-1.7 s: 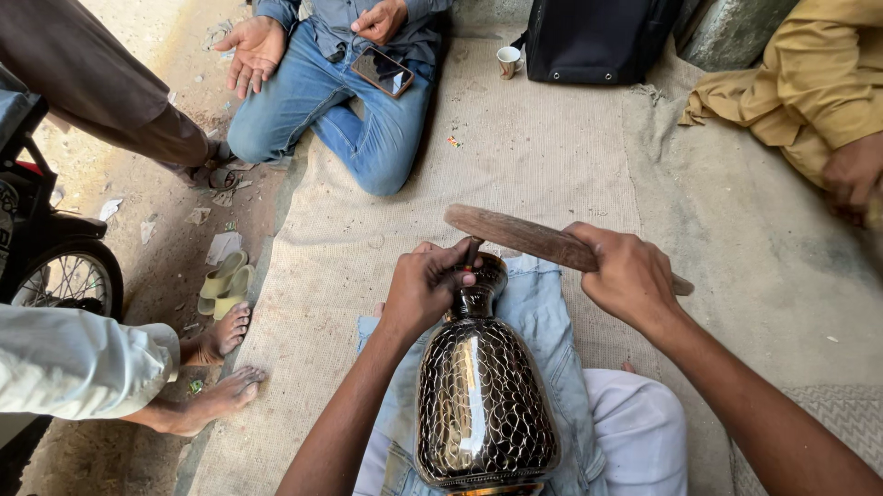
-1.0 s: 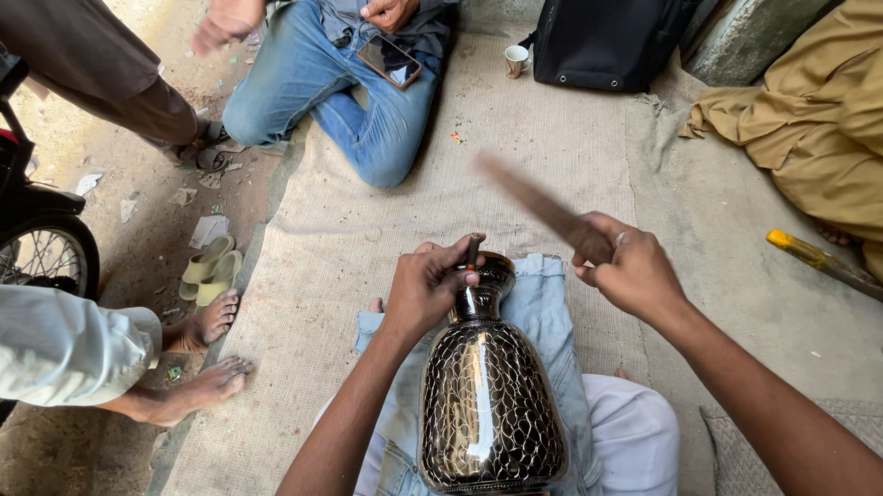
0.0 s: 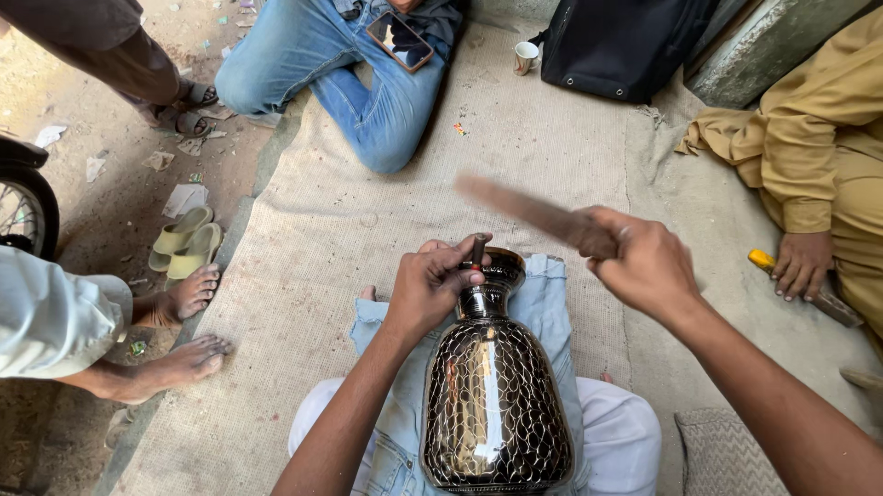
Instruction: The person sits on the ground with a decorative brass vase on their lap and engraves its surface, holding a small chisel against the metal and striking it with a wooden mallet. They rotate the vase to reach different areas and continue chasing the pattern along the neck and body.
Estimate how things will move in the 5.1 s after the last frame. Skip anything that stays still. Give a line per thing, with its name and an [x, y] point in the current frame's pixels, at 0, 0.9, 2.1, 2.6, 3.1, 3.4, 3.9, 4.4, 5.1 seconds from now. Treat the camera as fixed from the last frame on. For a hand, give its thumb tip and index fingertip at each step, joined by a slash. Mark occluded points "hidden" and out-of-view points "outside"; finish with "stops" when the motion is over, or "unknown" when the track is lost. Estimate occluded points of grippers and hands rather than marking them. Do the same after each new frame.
wooden stick mallet: [559, 225] [558, 189] [525, 210] [612, 267] [605, 281] [608, 285] [610, 250] [585, 261] [583, 256]
small metal chisel with red band: [477, 256] [464, 255] [455, 258] [527, 268] [530, 272] [524, 272] [514, 262] stops
left hand: [482, 276]/[486, 254] [473, 274]/[475, 241] [467, 278]/[467, 252] [516, 289]/[544, 236] [519, 293]/[548, 251] [518, 294]/[544, 255] [510, 287]/[521, 244] stops
right hand: [600, 262]/[576, 226] [579, 245]/[567, 213] [581, 229]/[545, 198] [612, 314]/[622, 285] [611, 330]/[619, 299] [605, 326]/[611, 296] [600, 308]/[602, 277] [620, 299]/[601, 276] [603, 302]/[604, 268]

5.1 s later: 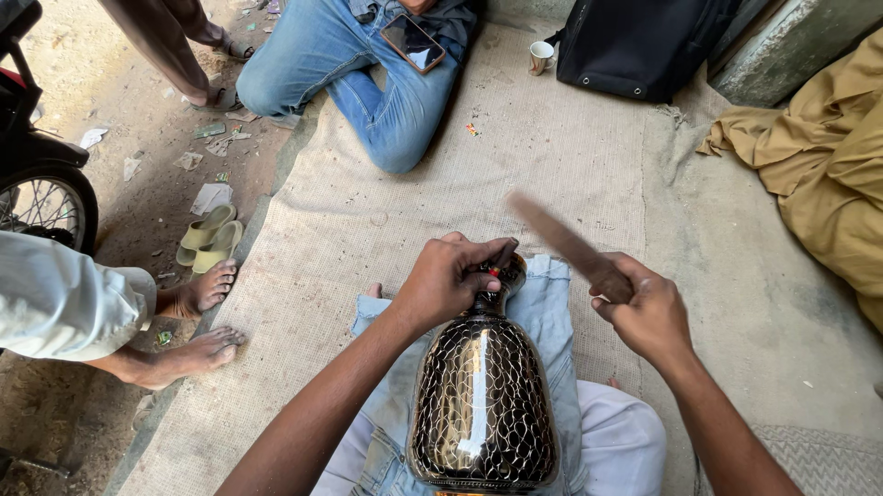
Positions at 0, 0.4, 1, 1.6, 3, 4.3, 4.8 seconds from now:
black and gold engraved brass vase: [481, 387] [481, 387] [481, 387] [481, 387] [481, 387] [485, 382] [484, 410]
wooden stick mallet: [579, 256] [593, 288] [597, 274] [593, 243] [512, 187] [577, 262] [625, 310]
small metal chisel with red band: [502, 260] [513, 275] [494, 256] [494, 257] [452, 255] [396, 276] [411, 280]
left hand: [499, 285]/[512, 239] [501, 296]/[529, 261] [496, 278]/[505, 235] [493, 274]/[507, 235] [474, 278]/[443, 235] [419, 292]/[399, 256] [434, 309]/[412, 265]
right hand: [599, 304]/[601, 269] [607, 322]/[614, 297] [610, 320]/[614, 290] [605, 291]/[607, 273] [558, 185]/[534, 188] [543, 319]/[559, 286] [554, 346]/[587, 336]

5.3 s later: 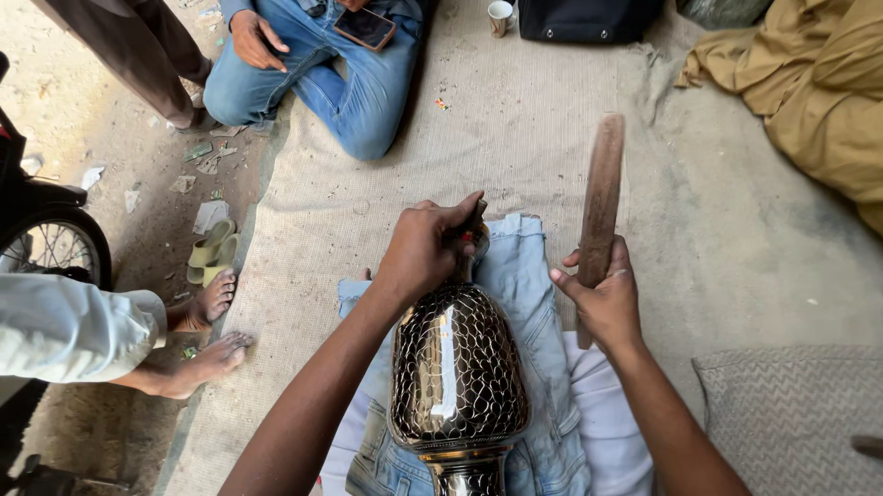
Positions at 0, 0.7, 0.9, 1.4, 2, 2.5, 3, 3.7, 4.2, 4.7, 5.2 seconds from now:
wooden stick mallet: [599, 227] [553, 223] [555, 218] [539, 202] [523, 173] [524, 212] [535, 214] [561, 217] [578, 269] [544, 232] [541, 226]
small metal chisel with red band: [473, 225] [479, 227] [480, 228] [474, 223] [450, 224] [464, 227] [461, 228] [413, 211] [461, 221] stops
left hand: [468, 248]/[480, 193] [473, 246]/[486, 204] [468, 248]/[486, 207] [473, 248]/[478, 203] [460, 249]/[446, 199] [460, 254]/[466, 206] [459, 250]/[464, 205] [434, 237]/[419, 193] [459, 247]/[465, 199] [461, 246]/[469, 203] [461, 249]/[471, 203]
right hand: [553, 271]/[583, 248] [550, 270]/[552, 244] [548, 268]/[549, 241] [557, 256]/[547, 226] [570, 208]/[548, 189] [555, 246]/[539, 219] [567, 256]/[556, 223] [563, 274]/[566, 243] [553, 305]/[570, 267] [573, 265]/[560, 251] [564, 269]/[558, 255]

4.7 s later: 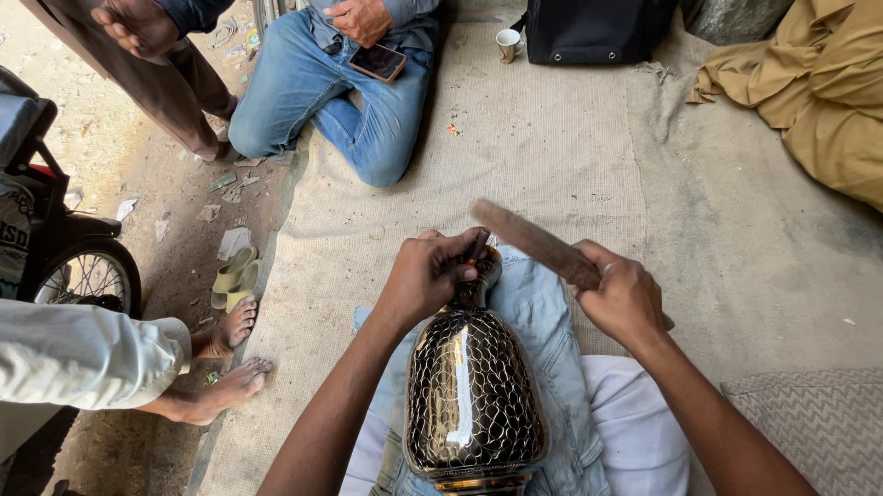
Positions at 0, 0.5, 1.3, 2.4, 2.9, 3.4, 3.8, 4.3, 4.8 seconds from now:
wooden stick mallet: [559, 256] [556, 250] [588, 262] [575, 328] [599, 314] [573, 282] [562, 231] [554, 177] [511, 179]
small metal chisel with red band: [476, 249] [477, 250] [493, 263] [489, 295] [489, 290] [480, 272] [465, 256] [433, 248] [433, 252]
left hand: [475, 273]/[482, 231] [476, 277]/[484, 230] [483, 281]/[503, 246] [474, 307]/[508, 292] [476, 300]/[507, 285] [472, 287]/[492, 255] [461, 278]/[470, 239] [449, 272]/[432, 229] [450, 273]/[423, 227]
right hand: [591, 289]/[576, 274] [581, 293]/[575, 279] [561, 306]/[566, 269] [575, 341]/[581, 326] [566, 327]/[585, 316] [595, 316]/[589, 303] [571, 281]/[567, 260] [570, 239]/[562, 214] [557, 208]/[541, 191]

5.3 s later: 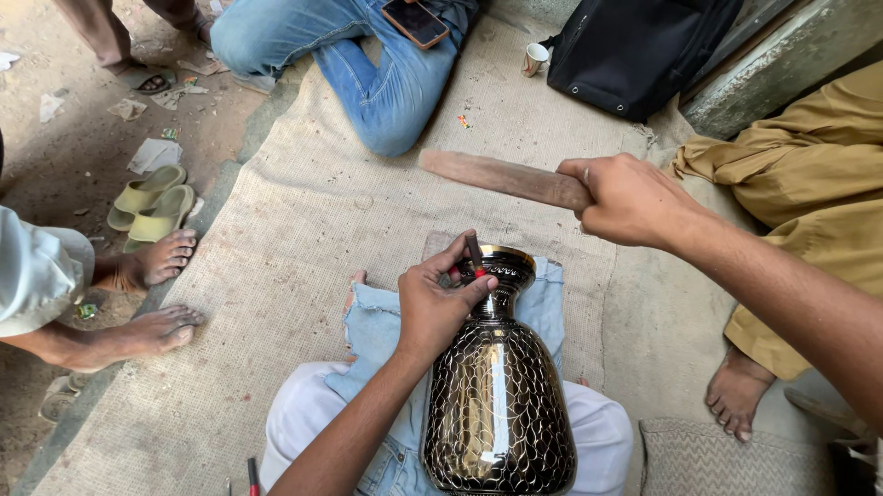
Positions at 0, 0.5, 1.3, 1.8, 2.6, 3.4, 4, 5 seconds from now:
black and gold engraved brass vase: [497, 389] [497, 389] [497, 389] [494, 388] [494, 404] stops
wooden stick mallet: [538, 186] [548, 138] [585, 193] [537, 253] [593, 302] [599, 270] [606, 244] [613, 258]
small metal chisel with red band: [476, 259] [473, 260] [476, 263] [407, 290] [459, 258] [524, 270] [521, 270] [529, 270]
left hand: [494, 285]/[468, 234] [492, 283]/[469, 235] [494, 286]/[472, 240] [433, 307]/[409, 275] [480, 277]/[460, 239] [531, 297]/[528, 262] [525, 299]/[524, 252] [523, 293]/[539, 257]
right hand: [589, 207]/[554, 189] [588, 192]/[573, 160] [612, 202]/[583, 199] [566, 306]/[558, 275] [551, 342]/[574, 333] [616, 300]/[622, 278] [630, 291]/[619, 277] [614, 309]/[615, 281]

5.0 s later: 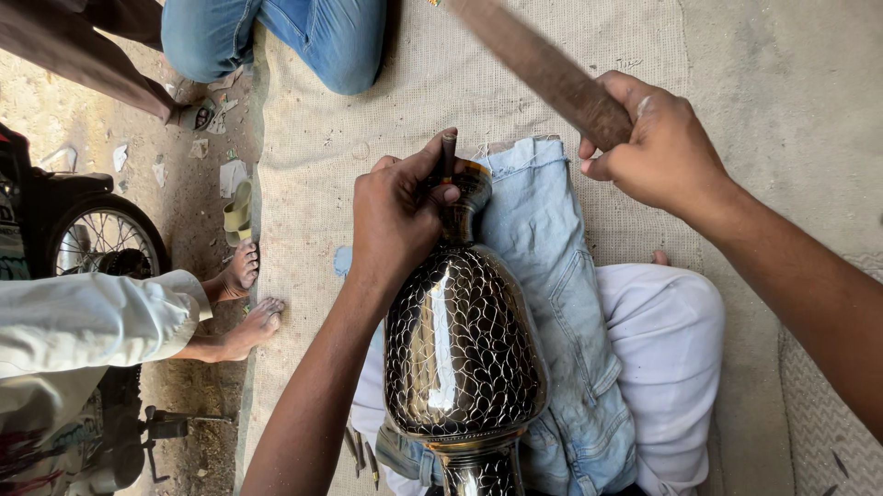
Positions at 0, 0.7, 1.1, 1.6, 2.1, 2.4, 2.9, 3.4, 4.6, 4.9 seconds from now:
wooden stick mallet: [566, 90] [514, 56] [552, 81] [556, 86] [564, 68] [578, 141] [563, 123] [589, 133] [581, 125] [556, 162]
small metal chisel with red band: [447, 161] [417, 167] [407, 166] [433, 159] [451, 161] [459, 163] [448, 157] [447, 156] [470, 155] [463, 154]
left hand: [451, 190]/[451, 141] [436, 196]/[408, 147] [431, 189]/[401, 144] [447, 184]/[430, 135] [463, 187]/[451, 128] [461, 188]/[462, 131] [453, 181]/[446, 132] [455, 179]/[452, 124] [463, 182]/[485, 127] [458, 175]/[476, 122]
right hand: [592, 158]/[582, 119] [589, 103]/[559, 87] [584, 92]/[538, 64] [617, 106]/[569, 64] [602, 137]/[581, 87] [603, 160]/[581, 126] [605, 154]/[579, 117] [618, 150]/[584, 109] [577, 199]/[569, 159] [578, 196]/[570, 174]

